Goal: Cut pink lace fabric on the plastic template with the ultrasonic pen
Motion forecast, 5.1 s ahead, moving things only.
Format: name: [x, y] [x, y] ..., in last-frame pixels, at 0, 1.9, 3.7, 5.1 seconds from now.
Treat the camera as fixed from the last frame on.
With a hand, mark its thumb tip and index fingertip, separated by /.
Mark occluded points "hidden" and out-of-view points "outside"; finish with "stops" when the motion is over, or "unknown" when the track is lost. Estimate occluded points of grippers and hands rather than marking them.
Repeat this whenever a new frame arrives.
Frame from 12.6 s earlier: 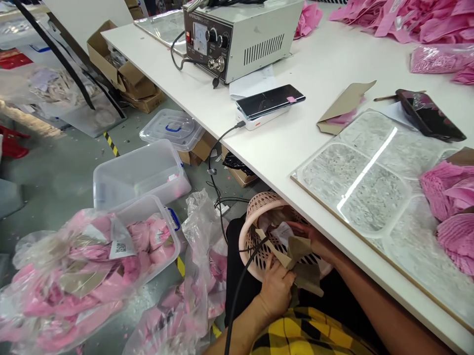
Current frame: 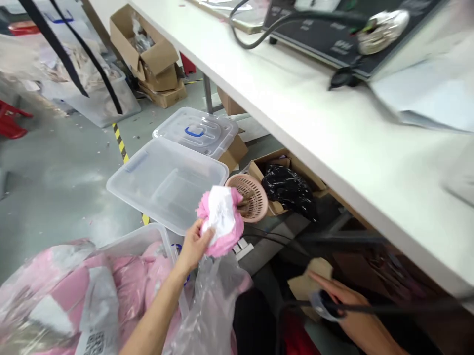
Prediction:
brown paper sheet: [310, 286] outside outside outside
stack of pink lace pieces: [221, 221] outside outside outside
left hand: [212, 227]/[212, 228] outside outside outside
right hand: [320, 293]/[310, 278] outside outside outside

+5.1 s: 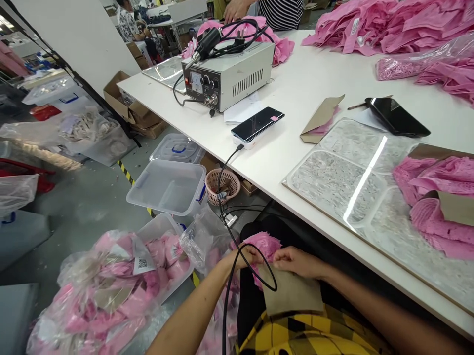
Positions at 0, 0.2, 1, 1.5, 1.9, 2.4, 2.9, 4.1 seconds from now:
brown paper sheet: [292, 291] [283, 287] [270, 286] [274, 284] [273, 284] [277, 285] [281, 284] [288, 272]
stack of pink lace pieces: [262, 254] [261, 252] [259, 248] [260, 248] [256, 246] [254, 245] [253, 247] [272, 257]
left hand: [265, 254]/[263, 252] [263, 251]/[263, 249] [255, 254]/[255, 259] [258, 260]/[255, 261] [257, 252]/[253, 251] [251, 258]/[257, 256] [257, 260]/[270, 260] [261, 239]/[260, 235]
right hand: [272, 264]/[280, 269] [267, 264]/[276, 267] [268, 261]/[270, 265] [264, 253]/[261, 257] [265, 256]/[262, 260] [266, 259]/[266, 265] unknown

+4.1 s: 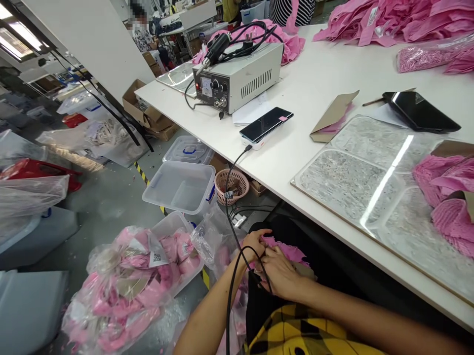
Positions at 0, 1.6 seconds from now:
left hand: [270, 238]/[269, 235] [260, 254]/[257, 240]
right hand: [264, 280]/[260, 276] [267, 270]/[259, 263]

